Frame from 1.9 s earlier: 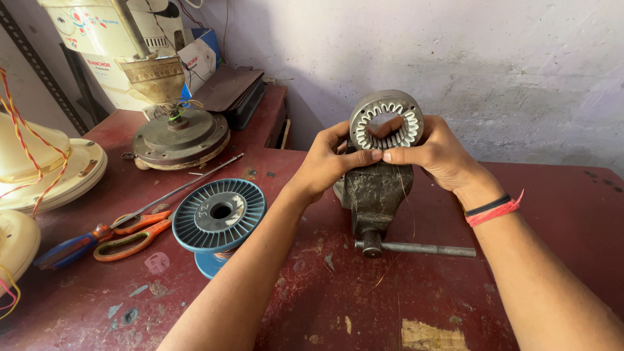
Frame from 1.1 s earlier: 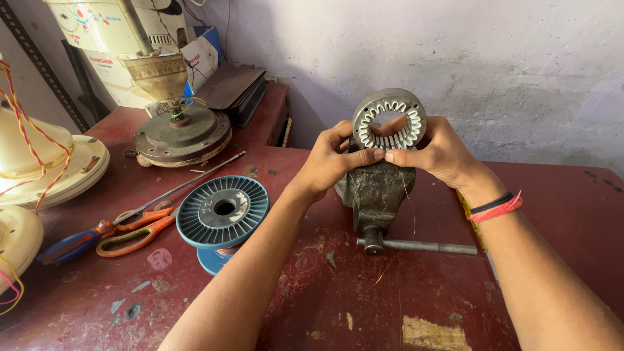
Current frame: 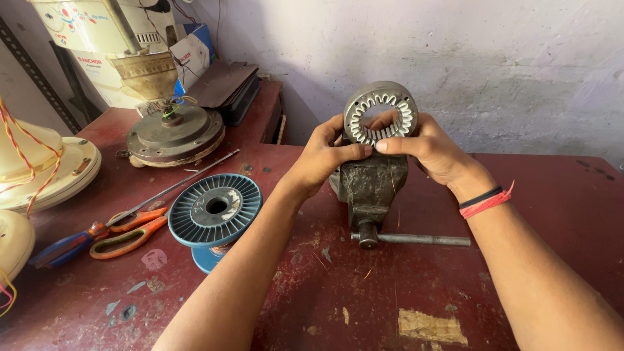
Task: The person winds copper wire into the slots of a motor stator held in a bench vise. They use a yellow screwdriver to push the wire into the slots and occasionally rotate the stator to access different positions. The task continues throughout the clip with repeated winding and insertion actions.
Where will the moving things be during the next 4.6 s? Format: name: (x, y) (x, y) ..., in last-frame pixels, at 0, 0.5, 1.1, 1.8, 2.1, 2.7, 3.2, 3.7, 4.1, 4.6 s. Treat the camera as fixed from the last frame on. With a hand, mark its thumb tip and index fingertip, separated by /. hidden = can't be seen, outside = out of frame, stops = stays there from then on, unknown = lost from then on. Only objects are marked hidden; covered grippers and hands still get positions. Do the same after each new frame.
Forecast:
thin copper wire strand: (396, 190) (396, 189) (399, 192) (396, 191) (397, 189) (399, 189) (395, 208) (361, 229) (379, 187) (361, 182)
left hand: (368, 151)/(368, 122) (368, 150)/(366, 126) (371, 151)/(367, 116) (373, 149)/(370, 105) (373, 150)/(374, 113) (377, 149)/(377, 112) (374, 149)/(377, 109) stops
right hand: (383, 149)/(373, 133) (383, 153)/(373, 133) (384, 153)/(374, 131) (386, 152)/(374, 130) (388, 147)/(380, 127) (389, 153)/(381, 131) (377, 199)/(412, 204) outside (386, 186)/(363, 162) (356, 177)/(361, 179)

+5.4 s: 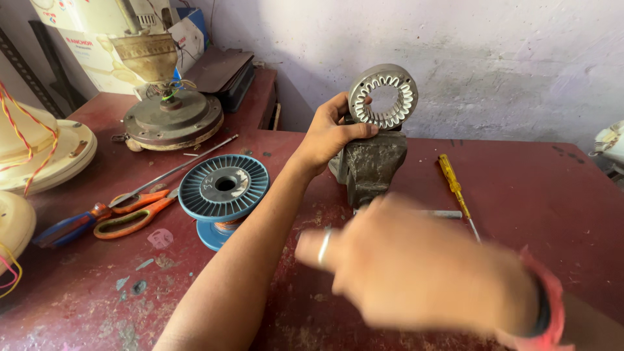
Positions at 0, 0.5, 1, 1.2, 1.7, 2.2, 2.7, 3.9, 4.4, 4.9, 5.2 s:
thin copper wire strand: (351, 200) (376, 157) (343, 198) (344, 212) (361, 170) (316, 257) (335, 247) (387, 170) (380, 171) (376, 165) (373, 169)
left hand: (373, 130)/(371, 101) (374, 130)/(374, 103) (376, 130)/(374, 102) (376, 130)/(374, 101) (374, 131)/(374, 96) (375, 133)/(376, 94) (382, 137)/(379, 95) (372, 126)/(376, 99) (374, 124)/(376, 98) (370, 124)/(377, 103) (359, 123)/(372, 102)
right hand: (357, 285)/(347, 268) (378, 159)/(376, 153) (322, 306)/(327, 294) outside/(352, 339) (367, 169)/(351, 157) (345, 207)/(340, 208) (363, 200)/(345, 201) (387, 105)/(378, 89) (389, 116)/(381, 94) (386, 121)/(385, 91) (384, 128)/(382, 107)

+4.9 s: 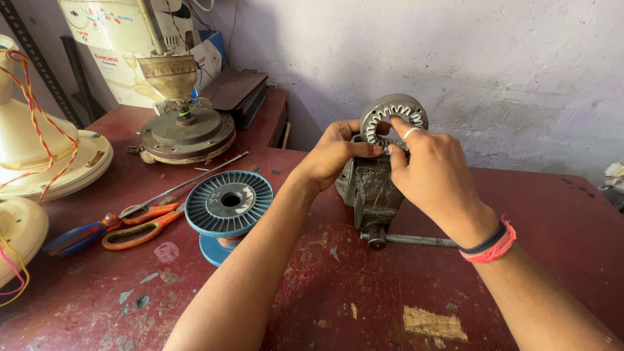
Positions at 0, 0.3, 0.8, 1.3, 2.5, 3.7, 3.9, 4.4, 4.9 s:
thin copper wire strand: (384, 190) (381, 194) (380, 194) (380, 202) (389, 220) (385, 238) (382, 245) (379, 236) (368, 249)
left hand: (379, 149)/(386, 129) (369, 148)/(382, 128) (351, 144)/(383, 131) (353, 142)/(386, 132) (358, 148)/(388, 131) (385, 154)/(388, 138) stops
right hand: (395, 148)/(395, 119) (393, 155)/(392, 135) (386, 184)/(375, 165) (383, 206)/(381, 204) (403, 248)/(402, 201) (389, 240)/(406, 246) (386, 246)/(403, 252) (388, 231)/(402, 239) (378, 244)/(392, 250)

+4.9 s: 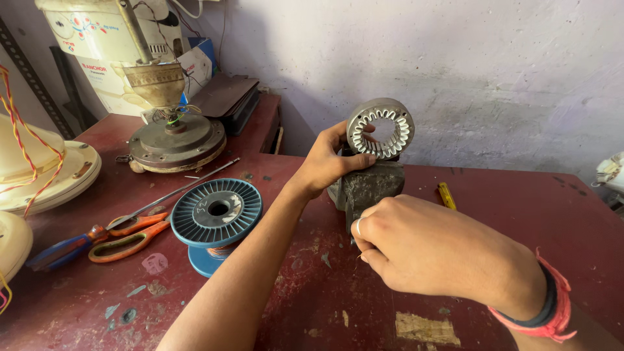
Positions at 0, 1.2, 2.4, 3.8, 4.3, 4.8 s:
thin copper wire strand: (359, 256) (353, 257) (358, 224) (340, 244) (347, 206) (335, 226)
left hand: (372, 161)/(373, 130) (373, 161)/(377, 143) (373, 164)/(371, 136) (366, 162)/(371, 123) (373, 160)/(374, 124) (375, 160)/(375, 133)
right hand: (368, 252)/(382, 258) (366, 255)/(373, 260) (456, 92)/(464, 79) (406, 148)/(410, 130) (346, 203)/(347, 199) (335, 232)/(355, 234)

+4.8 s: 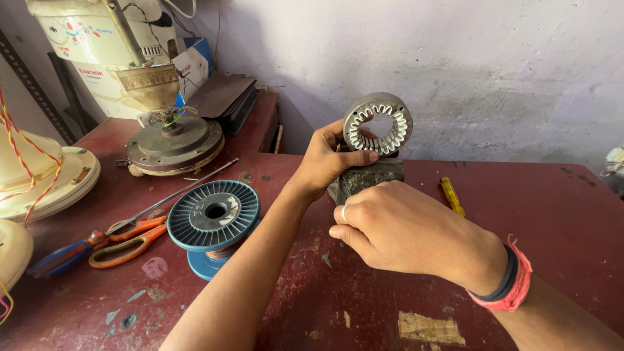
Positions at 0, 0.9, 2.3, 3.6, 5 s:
blue spool of copper wire: (215, 229) (215, 229) (222, 231) (368, 239) (243, 138)
thin copper wire strand: (336, 226) (337, 220) (290, 282) (330, 268) (314, 256)
left hand: (375, 158)/(375, 130) (373, 160)/(378, 126) (255, 222)/(251, 172) (314, 104)/(347, 139) (205, 101)/(226, 120)
right hand: (336, 233)/(356, 235) outside (303, 306)/(297, 282) (316, 284)/(359, 215) outside

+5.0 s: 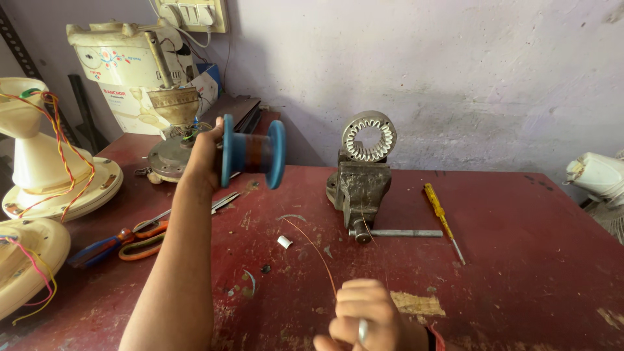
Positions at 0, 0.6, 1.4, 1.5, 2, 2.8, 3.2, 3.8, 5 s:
blue spool of copper wire: (253, 153) (254, 196) (249, 190) stops
thin copper wire strand: (317, 251) (369, 238) (378, 256) (376, 258) (358, 220) (361, 180) (362, 170) (367, 158) (363, 165)
left hand: (219, 121)/(237, 138) (246, 158)/(244, 157) (348, 184)/(361, 168) (347, 186)/(360, 169) (350, 188)/(366, 173) (310, 113)/(327, 124) (352, 164)/(354, 131) (360, 159)/(360, 135) (339, 144)/(355, 144)
right hand: (324, 338)/(352, 334) (299, 340)/(283, 316) (366, 204)/(394, 200) (356, 226)/(397, 222) (368, 223)/(377, 224) (369, 143)/(376, 156) (367, 151)/(371, 153) (372, 147)/(366, 139) (365, 160)/(367, 159)

